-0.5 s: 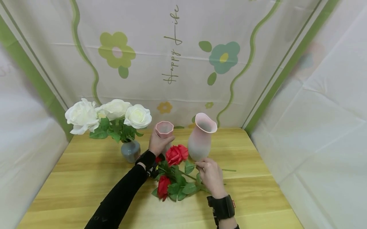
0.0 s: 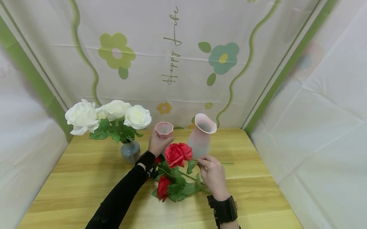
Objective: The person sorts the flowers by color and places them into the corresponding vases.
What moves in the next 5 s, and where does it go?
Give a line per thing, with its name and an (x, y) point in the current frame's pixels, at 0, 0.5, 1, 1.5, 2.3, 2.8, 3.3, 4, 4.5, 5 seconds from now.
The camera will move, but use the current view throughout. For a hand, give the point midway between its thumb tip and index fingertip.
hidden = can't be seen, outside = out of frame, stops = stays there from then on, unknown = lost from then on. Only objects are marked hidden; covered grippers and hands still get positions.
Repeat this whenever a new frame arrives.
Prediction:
red rose: (178, 155) (189, 143) (220, 133) (242, 131) (255, 123) (251, 120) (219, 110) (188, 107) (176, 119) (179, 126)
right hand: (196, 163) (199, 158) (202, 153) (208, 141) (216, 126) (212, 119) (186, 119) (165, 125) (161, 129) (168, 135)

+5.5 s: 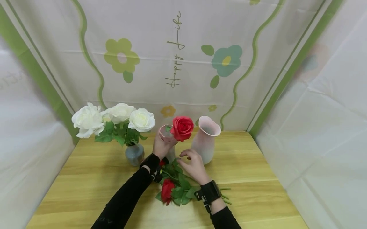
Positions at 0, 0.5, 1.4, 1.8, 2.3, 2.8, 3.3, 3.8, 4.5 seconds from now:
red rose: (162, 163) (162, 163) (162, 163) (163, 162) (167, 163) (176, 155) (179, 145) (207, 129) (274, 124)
right hand: (178, 160) (179, 177) (175, 183) (178, 181) (188, 181) (193, 173) (196, 165) (209, 153) (237, 142)

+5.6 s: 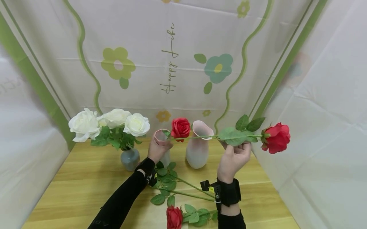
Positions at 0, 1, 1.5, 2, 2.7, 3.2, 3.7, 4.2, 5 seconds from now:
red rose: (274, 137) (219, 125) (201, 117) (197, 110) (189, 110) (172, 119) (169, 120) (168, 123) (169, 124)
right hand: (237, 134) (191, 132) (178, 128) (175, 125) (172, 127) (163, 131) (163, 133) (163, 141) (170, 146)

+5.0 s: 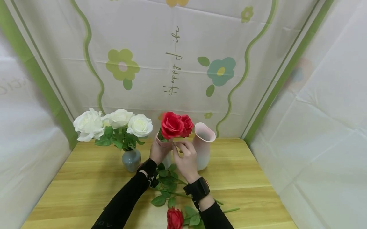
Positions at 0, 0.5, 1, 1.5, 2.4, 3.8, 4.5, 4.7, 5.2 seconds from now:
red rose: (175, 218) (175, 218) (175, 218) (175, 218) (176, 219) (169, 213) (172, 188) (172, 184) (171, 176)
right hand: (173, 147) (181, 155) (185, 168) (191, 195) (207, 221) (198, 211) (198, 197) (198, 193) (196, 188)

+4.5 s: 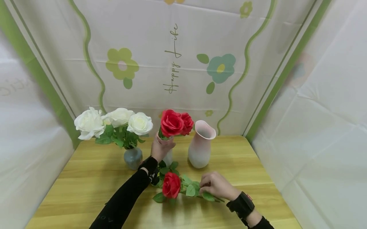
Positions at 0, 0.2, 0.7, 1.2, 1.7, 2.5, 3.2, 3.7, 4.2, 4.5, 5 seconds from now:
red rose: (172, 185) (172, 181) (171, 174) (173, 158) (182, 141) (229, 134) (246, 130) (242, 134) (224, 132) (210, 137) (208, 130)
right hand: (199, 194) (199, 190) (196, 185) (192, 177) (191, 170) (199, 155) (209, 140) (204, 133) (188, 135) (182, 137) (181, 133)

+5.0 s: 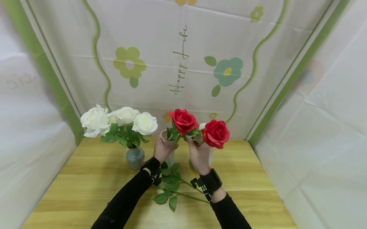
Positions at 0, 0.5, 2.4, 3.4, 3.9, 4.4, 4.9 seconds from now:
red rose: (215, 134) (229, 140) (179, 129) (165, 128) stops
right hand: (186, 136) (191, 137) (172, 137) (168, 143) (167, 144) (176, 148) (190, 169)

